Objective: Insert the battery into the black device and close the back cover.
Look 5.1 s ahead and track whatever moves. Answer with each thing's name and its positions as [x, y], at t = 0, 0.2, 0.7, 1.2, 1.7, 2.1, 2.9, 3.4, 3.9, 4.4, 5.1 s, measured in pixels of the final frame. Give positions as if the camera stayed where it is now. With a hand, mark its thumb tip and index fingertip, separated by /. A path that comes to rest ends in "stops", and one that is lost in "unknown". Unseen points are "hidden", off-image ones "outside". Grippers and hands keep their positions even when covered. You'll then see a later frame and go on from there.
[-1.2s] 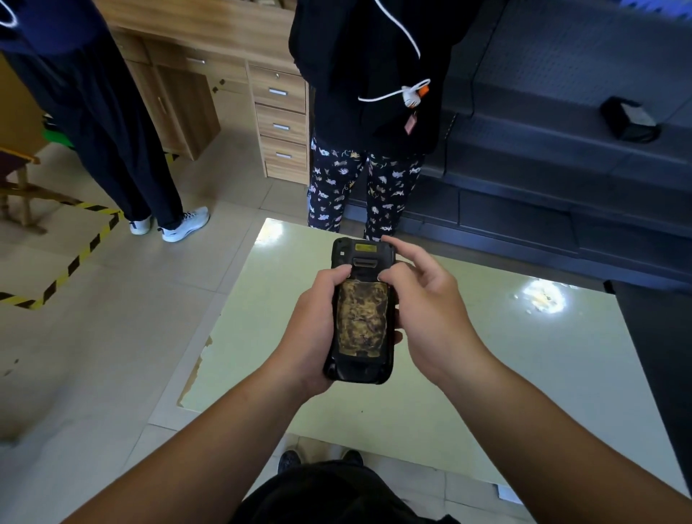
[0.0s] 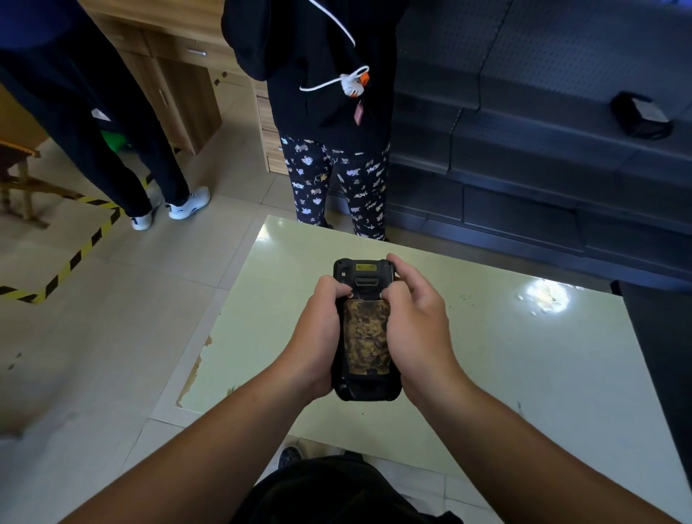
black handheld device with worn back cover: [365, 330] [367, 322] [370, 321] [390, 322] [402, 322] [390, 316] [392, 320] [390, 320] [400, 318] [395, 323] [384, 314]
left hand: [345, 285]/[384, 298] [330, 252]/[389, 271] [329, 240]/[407, 268] [322, 221]/[417, 248] [352, 212]/[453, 251] [349, 216]/[428, 258] [347, 222]/[419, 263] [341, 228]/[430, 252] [375, 261]/[415, 253] [375, 276]/[403, 291] [346, 223]/[407, 259]
right hand: [389, 285]/[387, 249] [365, 285]/[379, 253] [356, 298]/[359, 268] [357, 326]/[380, 260] [392, 284]/[386, 249] [375, 257]/[363, 258] [381, 269]/[363, 267] [384, 279]/[367, 254] [434, 258]/[440, 194] [426, 258]/[445, 199] [363, 304]/[395, 215]

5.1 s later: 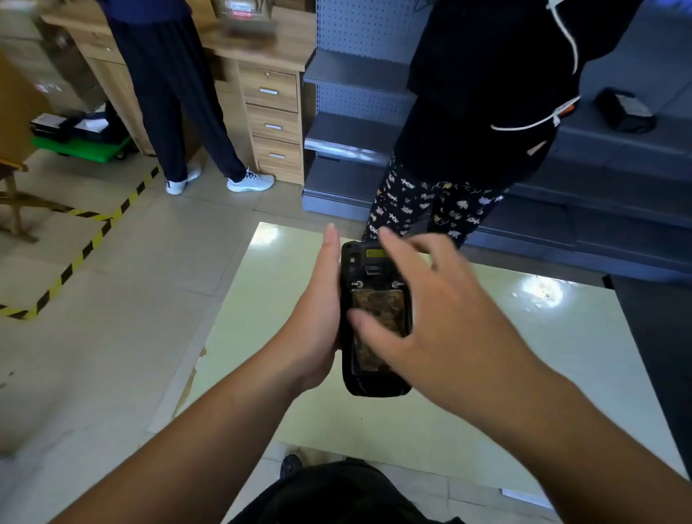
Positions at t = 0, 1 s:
black handheld device with worn back cover: [376, 319] [353, 347]
left hand: [334, 229]/[398, 263] [317, 323]/[302, 314]
right hand: [354, 310]/[383, 219] [333, 343]/[357, 315]

